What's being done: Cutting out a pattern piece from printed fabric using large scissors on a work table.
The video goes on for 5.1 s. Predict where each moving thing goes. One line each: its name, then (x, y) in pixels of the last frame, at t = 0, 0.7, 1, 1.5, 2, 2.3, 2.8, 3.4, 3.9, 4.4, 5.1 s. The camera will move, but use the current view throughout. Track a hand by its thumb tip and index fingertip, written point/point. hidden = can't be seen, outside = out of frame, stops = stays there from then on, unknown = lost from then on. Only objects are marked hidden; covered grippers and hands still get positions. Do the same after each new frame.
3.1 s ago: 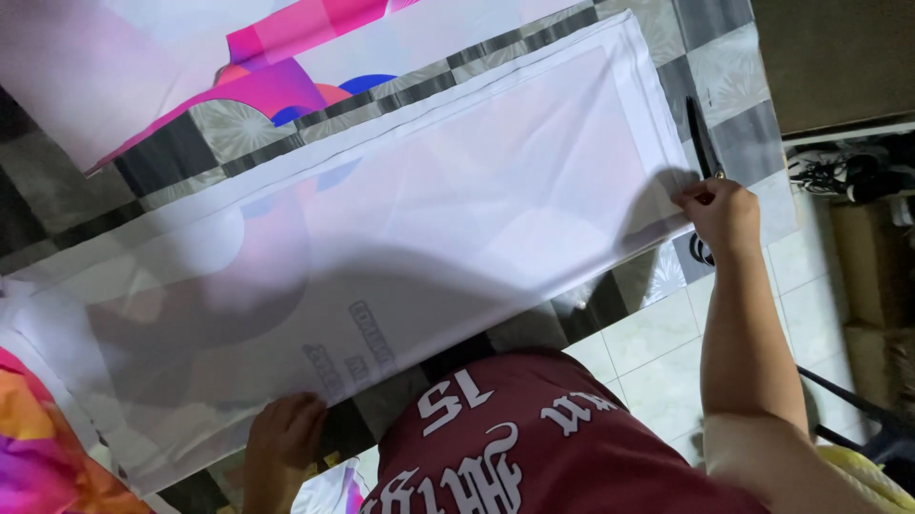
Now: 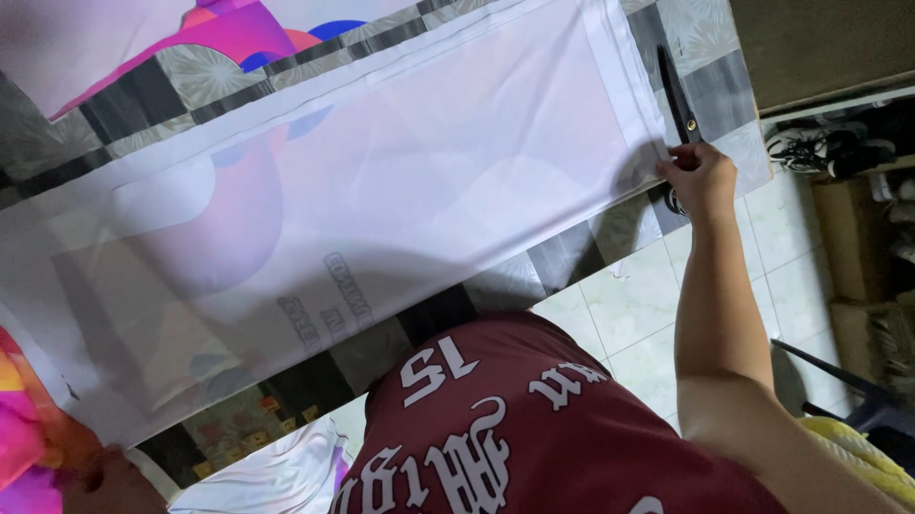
left hand: (115, 445)/(106, 453) (133, 434)/(116, 451) (100, 392)/(66, 393) (111, 420)/(86, 424) unknown

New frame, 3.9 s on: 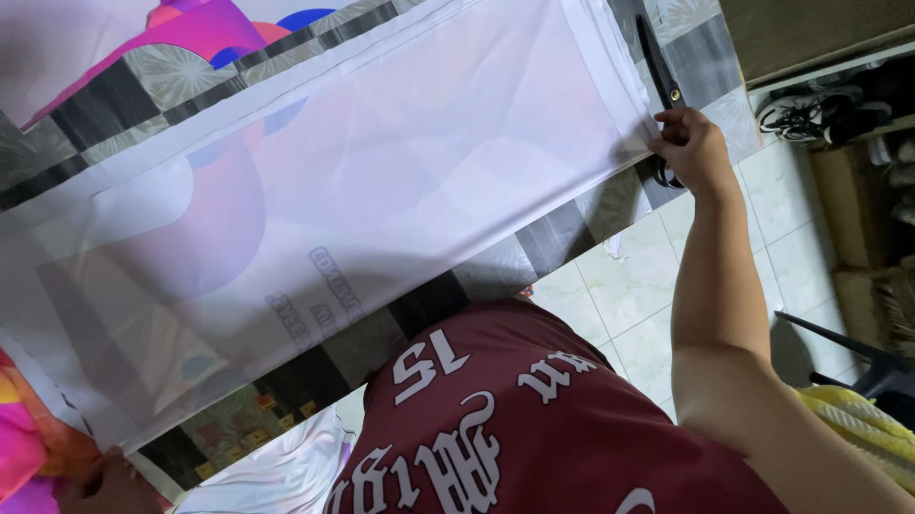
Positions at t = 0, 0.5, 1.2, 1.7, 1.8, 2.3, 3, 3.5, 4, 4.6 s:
folded white printed fabric panel: (322, 210) (318, 210) (322, 212) (322, 209) (330, 201) (335, 206) (296, 192) (270, 179) (244, 175) (239, 177)
left hand: (102, 405)/(56, 404) (58, 453)/(42, 448) (109, 449)/(102, 464) (118, 454)/(107, 460) (116, 453)/(111, 462) (88, 445)/(64, 455) (159, 166)/(157, 157) (159, 171)/(156, 172) (153, 164)/(146, 162) (152, 161)/(148, 162)
right hand: (651, 142)/(658, 119) (646, 147)/(653, 122) (657, 146)/(663, 122) (643, 143)/(655, 125) (640, 143)/(651, 127) (650, 127)/(651, 99) (271, 90)/(266, 85) (249, 91)/(248, 85) (178, 135)/(178, 127) (187, 142)/(178, 133)

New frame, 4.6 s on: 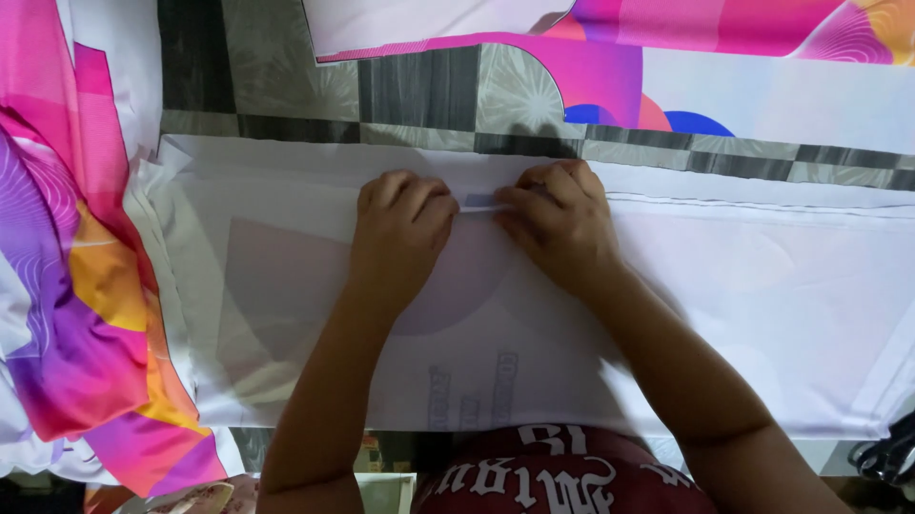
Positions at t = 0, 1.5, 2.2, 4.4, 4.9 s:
folded white printed fabric panel: (543, 296) (532, 298) (557, 296) (557, 283) (555, 285)
left hand: (448, 201)/(451, 209) (454, 208)/(458, 200) (444, 207)/(440, 202) (461, 177)/(459, 179) (461, 178)/(458, 174)
right hand: (500, 205)/(502, 196) (793, 249)/(808, 233) outside unknown

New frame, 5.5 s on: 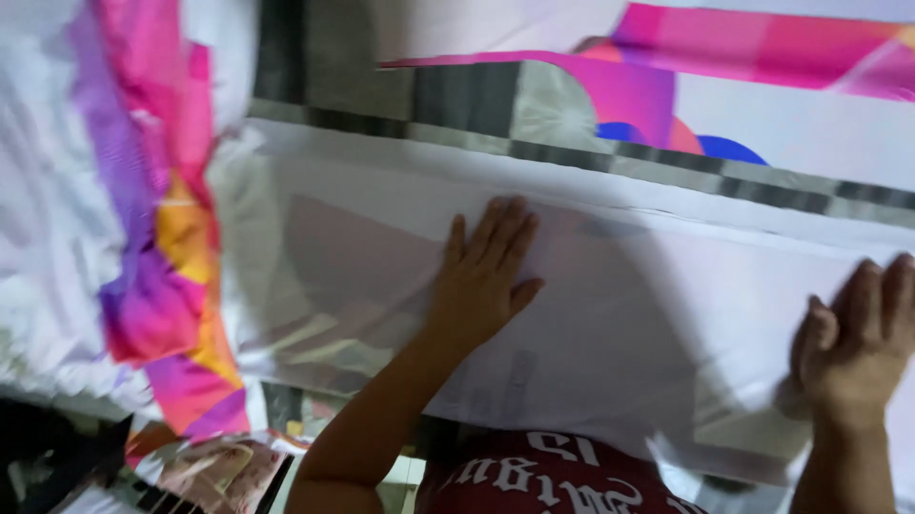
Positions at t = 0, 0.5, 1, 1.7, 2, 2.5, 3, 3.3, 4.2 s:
folded white printed fabric panel: (593, 307) (593, 307) (593, 307) (593, 307) (593, 307) (593, 307) (593, 307) (593, 307) (558, 269)
left hand: (538, 272)/(530, 215) (328, 202)/(291, 145) (319, 289)/(297, 245) (363, 381)/(323, 347) (428, 426)/(385, 403) (586, 509)/(614, 507) outside outside outside
right hand: (823, 309)/(871, 264) (823, 310)/(876, 268) (763, 354)/(816, 306) (842, 436)/outside outside outside outside outside outside

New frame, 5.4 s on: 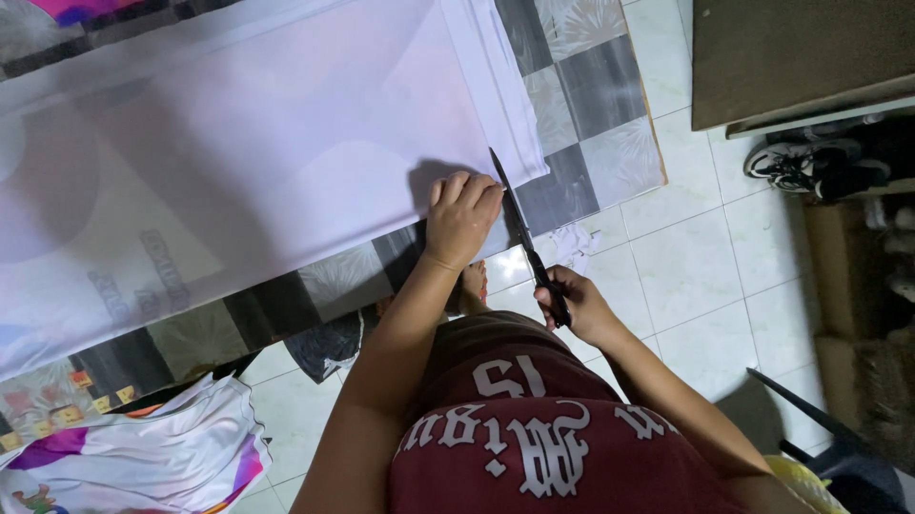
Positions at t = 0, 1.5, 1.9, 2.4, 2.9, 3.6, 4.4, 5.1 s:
folded white printed fabric panel: (186, 193) (189, 168) (186, 176) (184, 178) (186, 178) (184, 176) (181, 174) (177, 171)
large black scissors: (532, 250) (516, 214) (505, 184) (504, 180) (493, 149) (492, 139) (480, 104) (468, 67)
left hand: (500, 190)/(498, 192) (487, 179)/(485, 178) (483, 178)/(482, 175) (479, 177)/(477, 178) (477, 179)/(475, 175) (474, 169)/(472, 168) (474, 161)/(474, 162) (474, 159)/(474, 160)
right hand: (530, 292)/(535, 295) (506, 252)/(514, 259) (494, 214)/(498, 230) (486, 213)/(497, 226) (478, 179)/(487, 192) (479, 178)/(491, 185) (467, 140)/(479, 150) (451, 93)/(467, 115)

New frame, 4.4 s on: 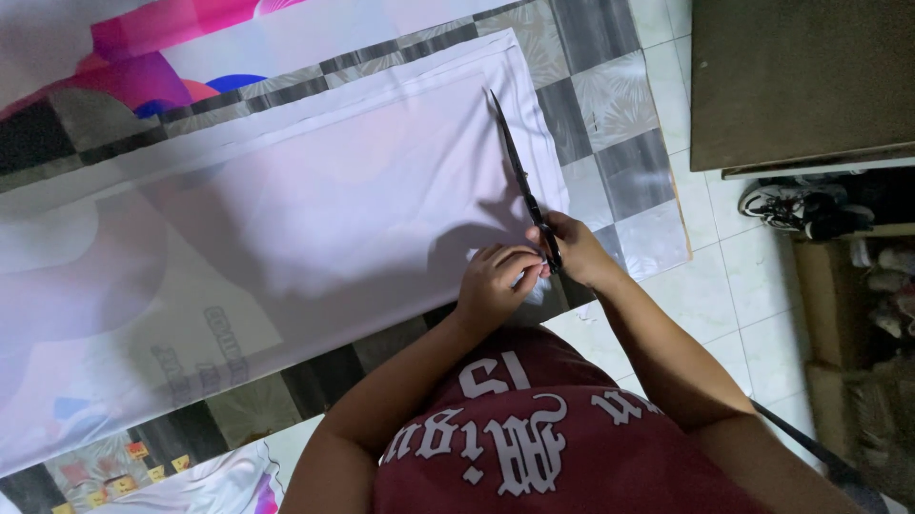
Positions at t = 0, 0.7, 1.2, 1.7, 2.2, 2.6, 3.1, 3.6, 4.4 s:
large black scissors: (523, 183) (516, 151) (514, 149) (508, 123) (513, 125) (512, 119) (559, 147) (644, 210) (601, 114)
narrow white fabric strip: hidden hidden hidden (528, 110) (528, 110) (528, 110) (536, 132) (612, 211) hidden
left hand: (539, 262)/(540, 263) (541, 262)/(541, 263) (539, 261)/(541, 261) (542, 264)/(541, 262) (544, 265)/(541, 264) (544, 266)/(542, 268) (546, 277)/(545, 269) (523, 291)/(529, 286) (319, 359)/(314, 348)
right hand: (525, 232)/(530, 236) (515, 195)/(524, 208) (514, 194)/(526, 206) (507, 161)/(518, 176) (511, 161)/(522, 176) (511, 158)/(523, 172) (551, 193)/(565, 178) (647, 263)/(672, 237) (620, 179)/(637, 155)

